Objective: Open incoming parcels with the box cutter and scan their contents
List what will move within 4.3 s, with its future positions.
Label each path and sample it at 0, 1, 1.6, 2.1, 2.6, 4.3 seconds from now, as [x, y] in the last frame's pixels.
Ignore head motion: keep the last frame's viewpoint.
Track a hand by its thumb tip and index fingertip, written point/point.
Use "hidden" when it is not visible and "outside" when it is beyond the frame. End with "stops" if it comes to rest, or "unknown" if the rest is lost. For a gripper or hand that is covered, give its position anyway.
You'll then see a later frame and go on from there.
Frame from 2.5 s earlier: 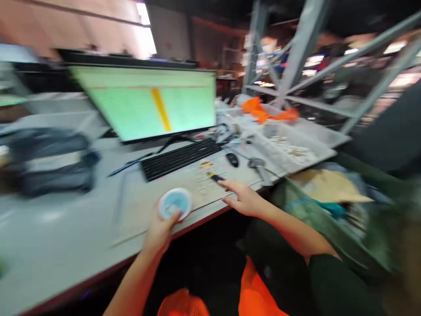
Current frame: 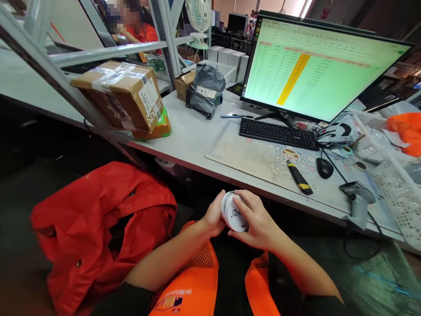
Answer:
round white cosmetic jar: [235, 212] [240, 195] [238, 196] [235, 198] [241, 208] [244, 169]
gray barcode scanner: [359, 202] [359, 202] [359, 202] [359, 202] [359, 202] [350, 206]
left hand: [226, 191]/[238, 197] [229, 185]/[245, 187] [226, 187]/[239, 186] [224, 191]/[237, 195] [238, 191]/[249, 201] [249, 174]/[237, 162]
right hand: [230, 234]/[234, 198] [237, 210]/[235, 207] [261, 192]/[261, 199] [223, 229]/[228, 199] [248, 216]/[251, 189] [355, 199]/[350, 201]

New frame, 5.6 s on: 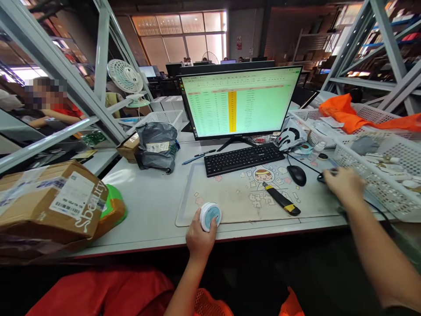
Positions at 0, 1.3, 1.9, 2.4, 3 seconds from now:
gray barcode scanner: [331, 179] [337, 190] stops
right hand: [306, 169]/[308, 172] [261, 160]/[263, 155] [262, 160]/[263, 155] [252, 156]/[255, 155] [259, 166]/[261, 159]

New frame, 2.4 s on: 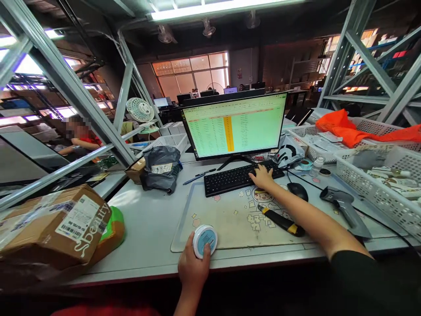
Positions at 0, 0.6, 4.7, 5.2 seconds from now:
gray barcode scanner: [344, 208] [344, 208] hidden [352, 213]
taped brown cardboard box: [53, 233] [53, 233] [167, 228] hidden
left hand: [203, 242]/[191, 234] [203, 243]/[193, 234] [134, 196]/[133, 207] unknown
right hand: [250, 175]/[254, 173] [258, 185]/[260, 177] unknown

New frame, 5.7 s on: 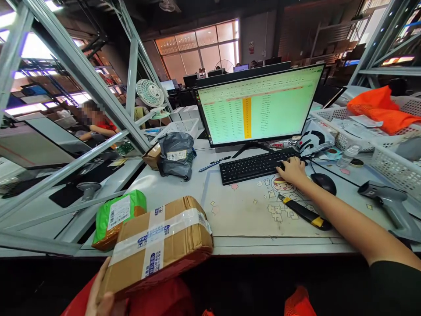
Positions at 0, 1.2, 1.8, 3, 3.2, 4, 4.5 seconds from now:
black and yellow box cutter: [305, 213] [269, 256] [260, 256] [266, 263] [328, 208] [266, 258] [239, 229]
taped brown cardboard box: hidden [208, 222] [208, 222] [216, 226] [220, 232] [196, 215] [191, 223]
right hand: [277, 167]/[282, 165] [276, 260]/[266, 239] [263, 262]/[256, 241] [271, 263]/[264, 240] [317, 218]/[321, 203] [268, 261]/[259, 241] [244, 225]/[238, 209]

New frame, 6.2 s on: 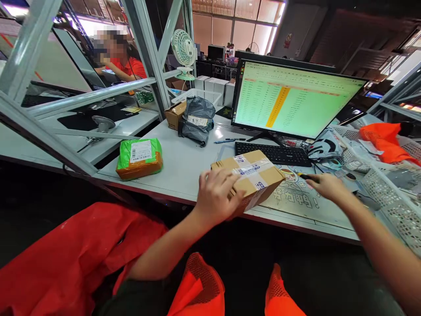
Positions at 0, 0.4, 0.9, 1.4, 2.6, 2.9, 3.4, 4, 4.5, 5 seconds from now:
black and yellow box cutter: [321, 166] [312, 177] [303, 190] stops
taped brown cardboard box: [249, 179] [245, 183] [244, 179] [249, 195] [232, 179] [230, 171] [222, 167] [222, 168] [219, 166] [224, 167]
left hand: [245, 189]/[242, 177] [252, 172]/[254, 152] [243, 142]/[246, 141] [243, 152]/[236, 155] unknown

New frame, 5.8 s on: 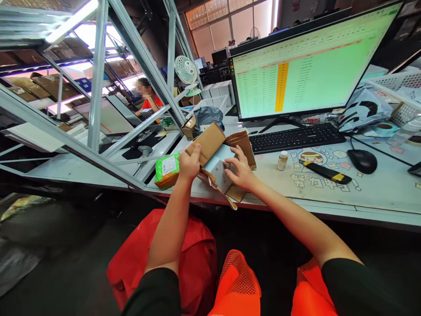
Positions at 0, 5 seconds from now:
taped brown cardboard box: [218, 164] [310, 161]
right hand: [226, 169]/[223, 162] [344, 249]/outside

